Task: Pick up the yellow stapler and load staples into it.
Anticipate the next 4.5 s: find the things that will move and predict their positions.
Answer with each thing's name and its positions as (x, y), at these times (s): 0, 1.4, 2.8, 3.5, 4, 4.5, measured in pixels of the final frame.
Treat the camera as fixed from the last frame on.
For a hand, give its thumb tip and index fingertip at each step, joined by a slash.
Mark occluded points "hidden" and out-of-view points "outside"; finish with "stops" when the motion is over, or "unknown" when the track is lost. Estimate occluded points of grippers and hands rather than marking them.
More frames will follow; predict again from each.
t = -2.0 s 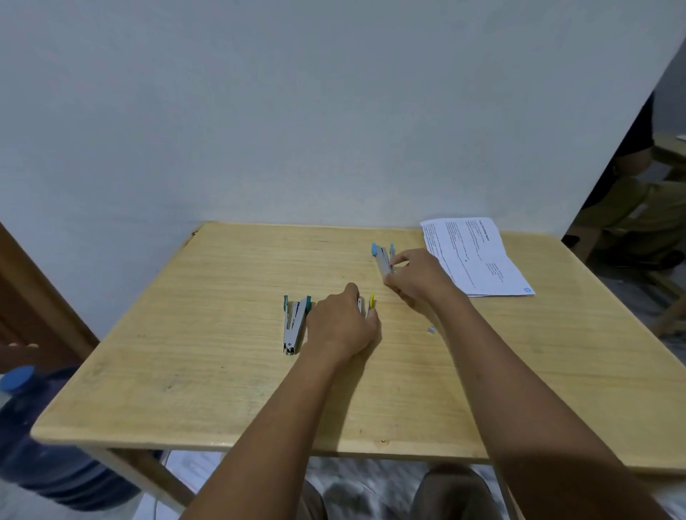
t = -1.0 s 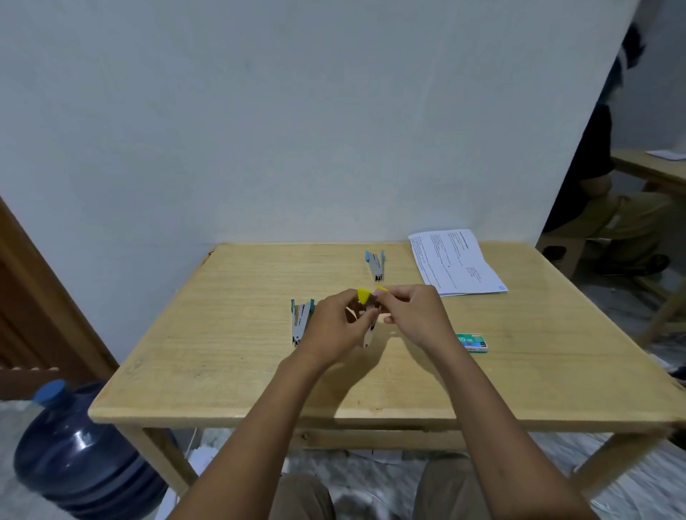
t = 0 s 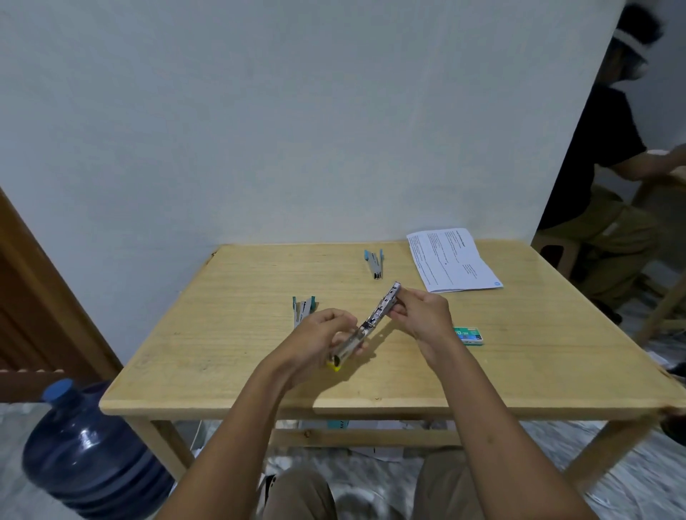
yellow stapler: (366, 327) (353, 342) (346, 318) (372, 292) (336, 302) (334, 302)
left hand: (357, 321)/(357, 326) (349, 299)/(365, 323) (368, 288)/(363, 308) (383, 284)/(371, 300) (364, 271)/(360, 297) (361, 269)/(355, 294)
right hand: (393, 288)/(387, 296) (366, 314)/(366, 314) (380, 300)/(359, 298) (379, 311)/(367, 297) (354, 302)/(343, 292) (362, 298)/(353, 284)

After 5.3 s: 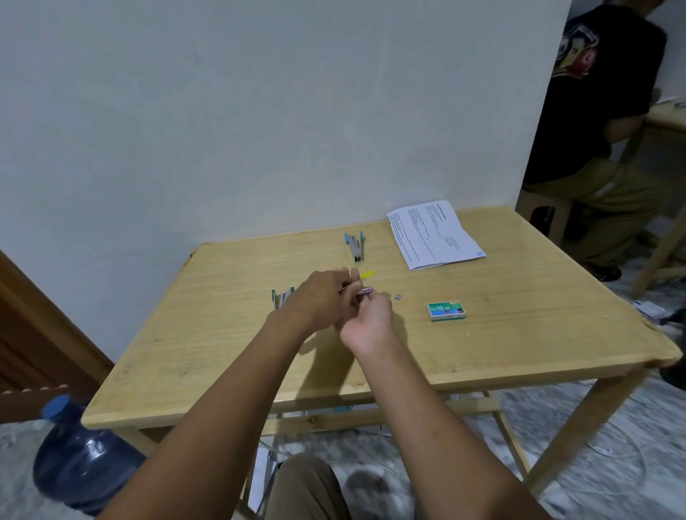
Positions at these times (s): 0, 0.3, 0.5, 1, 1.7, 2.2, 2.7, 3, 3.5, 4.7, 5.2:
yellow stapler: (354, 287) (353, 287) (337, 261) (323, 304) (322, 304) (320, 306) (342, 323) (351, 310) (342, 325) (333, 331) (333, 331)
left hand: (357, 281)/(352, 294) (359, 280)/(359, 288) (349, 255)/(350, 273) (341, 261)/(336, 292) (340, 262)/(336, 293) (339, 265)/(341, 293) (355, 287)/(356, 314) (351, 291)/(345, 322) (356, 300)/(355, 315) (425, 318)/(418, 321) (428, 318)/(421, 316)
right hand: (361, 291)/(350, 271) (362, 289)/(349, 267) (366, 295)/(350, 274) (363, 285)/(347, 277) (337, 285)/(340, 277) (346, 288)/(347, 287) (404, 296)/(402, 299) (402, 294)/(405, 290) (446, 299)/(450, 294) (465, 303)/(463, 312) (426, 305)/(432, 309)

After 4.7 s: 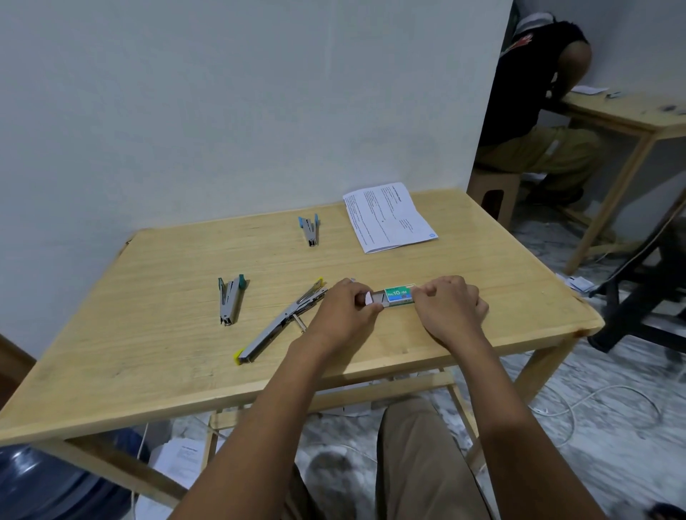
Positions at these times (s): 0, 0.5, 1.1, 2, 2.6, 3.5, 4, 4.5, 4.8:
yellow stapler: (286, 319) (286, 319) (286, 319) (286, 319) (296, 306) (289, 320) (294, 326) stops
strip of staples: hidden hidden hidden (390, 272) (358, 275) (339, 273) (334, 279) (320, 278) (310, 293)
left hand: (379, 301)/(372, 304) (381, 300)/(375, 299) (380, 301)/(371, 300) (380, 301)/(370, 294) (312, 311)/(293, 307) (304, 293)/(312, 304) (308, 301)/(316, 311) (309, 308)/(312, 317) (306, 312)/(312, 314)
right hand: (417, 284)/(415, 293) (379, 288)/(385, 292) (382, 291)/(386, 297) (388, 267)/(386, 273) (357, 274)/(353, 277) (338, 278)/(331, 272) (334, 286)/(323, 277) (319, 284)/(313, 270) (311, 293)/(306, 290)

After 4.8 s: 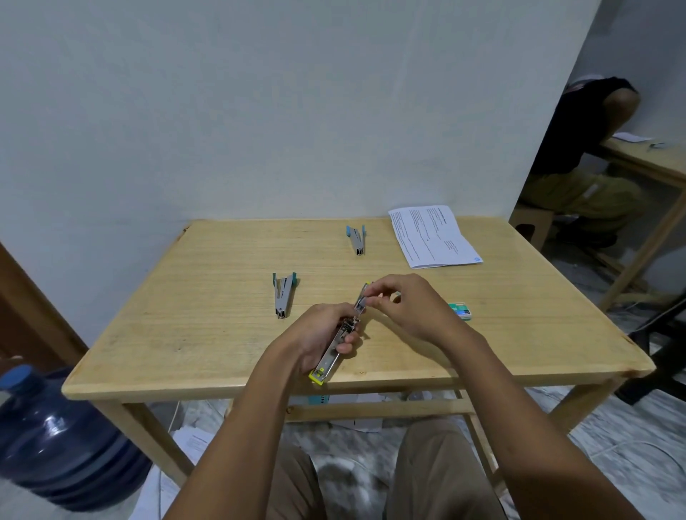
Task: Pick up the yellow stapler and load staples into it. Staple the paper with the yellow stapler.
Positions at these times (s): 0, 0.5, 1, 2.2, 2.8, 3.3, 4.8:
yellow stapler: (342, 331) (342, 331) (343, 331) (341, 332) (340, 326) (335, 298) (406, 293)
left hand: (358, 315)/(363, 318) (356, 315)/(358, 324) (356, 315)/(358, 327) (356, 306)/(360, 321) (349, 303)/(359, 314) (327, 279)/(343, 282) (358, 282)/(367, 294)
right hand: (365, 298)/(360, 295) (363, 298)/(365, 290) (368, 304)/(364, 292) (365, 300)/(360, 298) (358, 305)/(358, 308) (347, 344)/(342, 317) (395, 252)/(387, 272)

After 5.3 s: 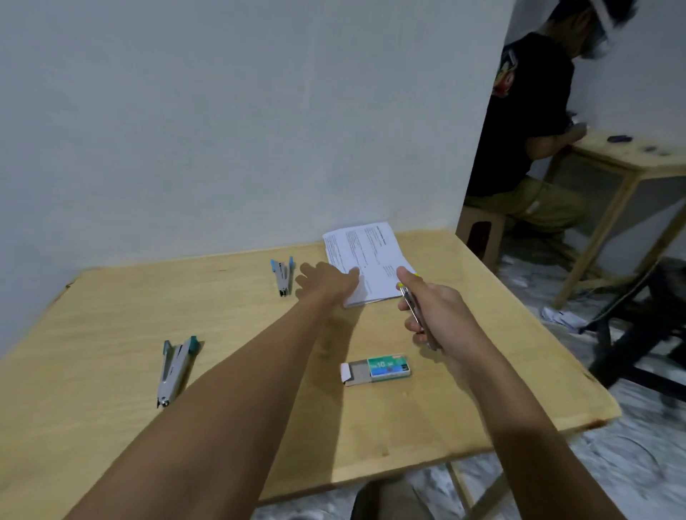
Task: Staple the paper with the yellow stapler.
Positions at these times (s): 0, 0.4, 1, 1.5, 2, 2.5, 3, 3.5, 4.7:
yellow stapler: (416, 314) (423, 293) (429, 299) (388, 318) (386, 331) (381, 344) (388, 349) (319, 379) (294, 409)
folded printed paper: (367, 263) (369, 258) (330, 304) (281, 339) (255, 328) (275, 332) (267, 314) (257, 306) (242, 304)
left hand: (355, 266)/(326, 273) (361, 264)/(339, 262) (291, 280)/(304, 269) (225, 298)/(249, 286) (224, 324)/(234, 310) (237, 334)/(250, 331) (248, 348)/(243, 362) (261, 353)/(270, 362) (266, 360)/(270, 370)
right hand: (399, 266)/(394, 290) (410, 250)/(404, 271) (411, 245)/(399, 271) (347, 308)/(351, 311) (343, 317)/(345, 320) (346, 320)/(350, 335) (357, 308)/(357, 336) (277, 361)/(288, 380) (277, 349)/(261, 364)

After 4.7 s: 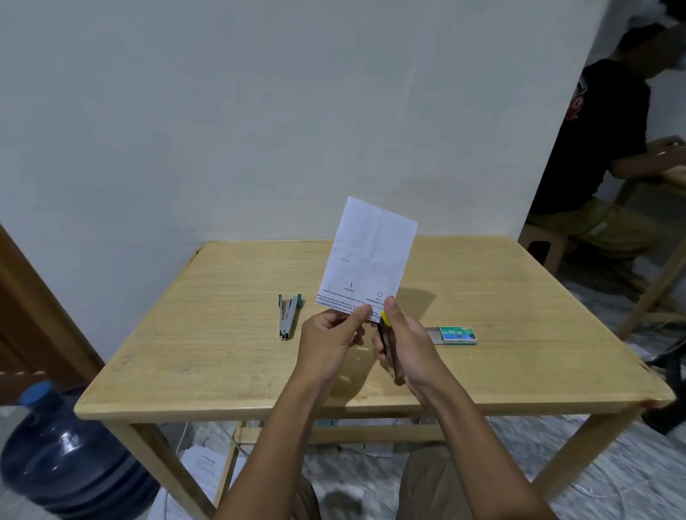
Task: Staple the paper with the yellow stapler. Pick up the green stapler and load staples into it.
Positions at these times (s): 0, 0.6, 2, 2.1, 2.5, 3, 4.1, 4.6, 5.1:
yellow stapler: (390, 345) (388, 347) (453, 307) (466, 301) (496, 267) (484, 280) (328, 260) (326, 260) (318, 258)
green stapler: (288, 317) (288, 317) (288, 317) (288, 317) (288, 317) (288, 317) (290, 306) (292, 305) (293, 302)
folded printed paper: (368, 258) (364, 261) (383, 262) (389, 260) (434, 251) (452, 249) (441, 253) stops
left hand: (370, 308)/(372, 316) (367, 309)/(368, 317) (351, 276)/(355, 283) (365, 273)/(367, 279) (425, 258)/(405, 254) (443, 264)/(426, 258) (294, 302)/(287, 304) (295, 302)/(286, 302) (306, 300)/(301, 291)
right hand: (385, 296)/(362, 314) (377, 299)/(360, 312) (423, 287)/(423, 303) (436, 281)/(438, 298) (468, 249)/(470, 261) (472, 268)/(472, 270) (331, 262)/(337, 269) (335, 272)/(338, 270) (300, 284)/(299, 304)

